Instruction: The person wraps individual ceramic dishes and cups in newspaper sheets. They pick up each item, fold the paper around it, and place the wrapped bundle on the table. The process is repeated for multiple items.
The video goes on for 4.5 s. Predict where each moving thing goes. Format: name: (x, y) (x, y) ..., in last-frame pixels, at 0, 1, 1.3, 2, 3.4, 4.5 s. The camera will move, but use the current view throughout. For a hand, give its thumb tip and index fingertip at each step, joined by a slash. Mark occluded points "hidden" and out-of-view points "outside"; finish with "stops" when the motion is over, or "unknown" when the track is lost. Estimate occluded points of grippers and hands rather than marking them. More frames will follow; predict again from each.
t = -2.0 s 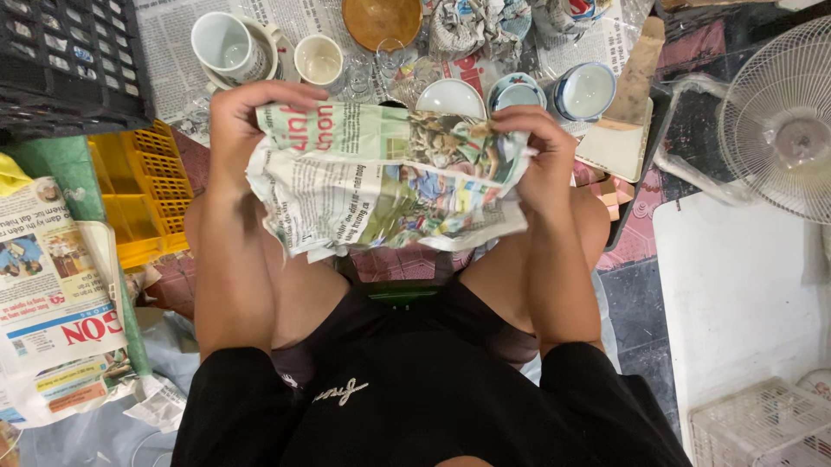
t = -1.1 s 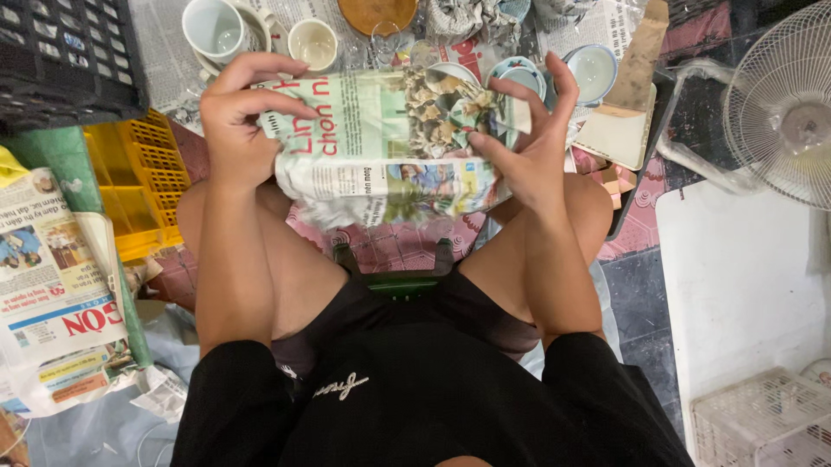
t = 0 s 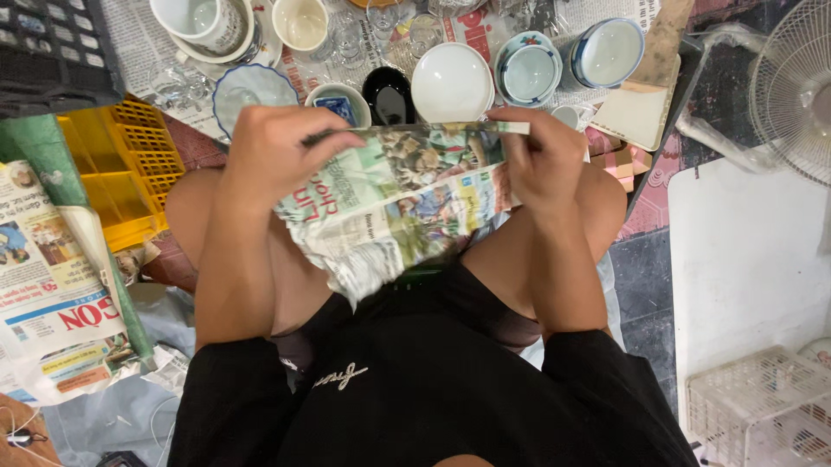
colorful newspaper sheet: (396, 195) (389, 195) (386, 195) (437, 184) (421, 156) (421, 148)
left hand: (364, 143)/(351, 139) (376, 143)/(367, 126) (369, 123)/(368, 116) (384, 155)/(371, 146) (381, 138)/(375, 113) (374, 127)/(370, 113)
right hand: (507, 129)/(496, 114) (473, 140)/(478, 126) (461, 152)/(473, 111) (549, 104)/(537, 97) (500, 154)/(532, 72) (451, 158)/(493, 90)

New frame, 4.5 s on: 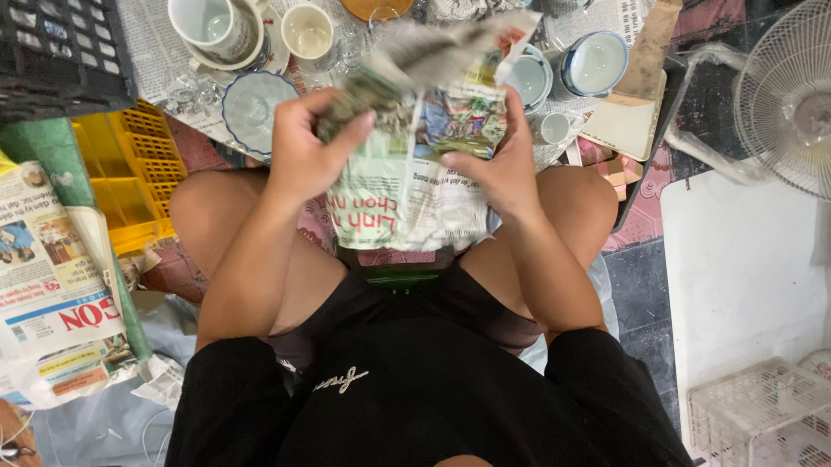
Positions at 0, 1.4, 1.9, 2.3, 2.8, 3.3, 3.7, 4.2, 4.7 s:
colorful newspaper sheet: (415, 143) (420, 139) (421, 140) (419, 137) (410, 128) (421, 144) (418, 167) (403, 190) (404, 170)
left hand: (371, 122)/(367, 109) (324, 129)/(322, 88) (380, 121)/(369, 120) (374, 121)/(369, 103) (369, 115)/(369, 99) (369, 140)/(380, 124) (326, 165)/(362, 163) (394, 193)/(391, 184) (394, 175)/(396, 154)
right hand: (444, 153)/(483, 89) (527, 146)/(500, 135) (479, 149)/(492, 98) (473, 121)/(502, 76) (467, 132)/(470, 112) (485, 141)/(480, 122) (493, 167)/(471, 161) (452, 184)/(421, 188) (420, 161)/(416, 135)

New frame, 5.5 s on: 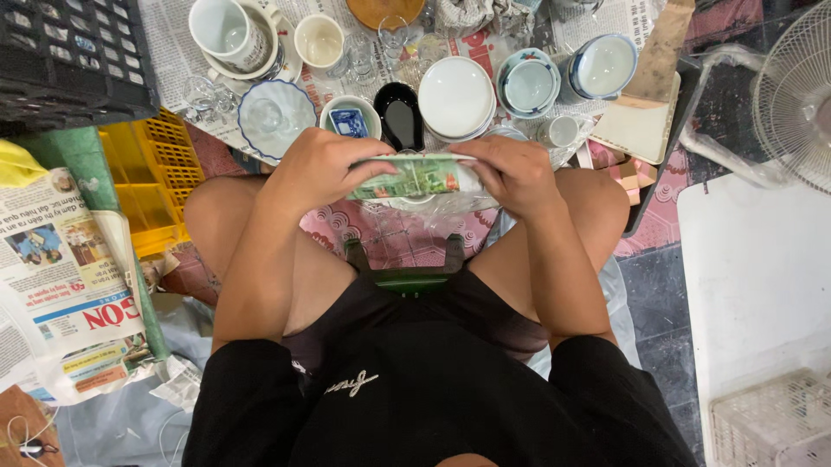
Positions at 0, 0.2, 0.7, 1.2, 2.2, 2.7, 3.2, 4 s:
colorful newspaper sheet: (415, 176) (418, 177) (438, 183) (424, 135) (420, 178) (417, 152) (427, 150) (422, 155)
left hand: (392, 171)/(387, 158) (392, 171)/(388, 160) (414, 192)/(409, 181) (414, 159)/(411, 143) (388, 164)/(408, 166) (406, 145)/(400, 112) (408, 150)/(412, 134) (384, 156)/(406, 127)
right hand: (465, 160)/(459, 145) (474, 153)/(468, 139) (473, 181)/(478, 140) (445, 158)/(445, 152) (421, 187)/(420, 139) (434, 162)/(431, 145) (438, 153)/(435, 138) (435, 159)/(436, 130)

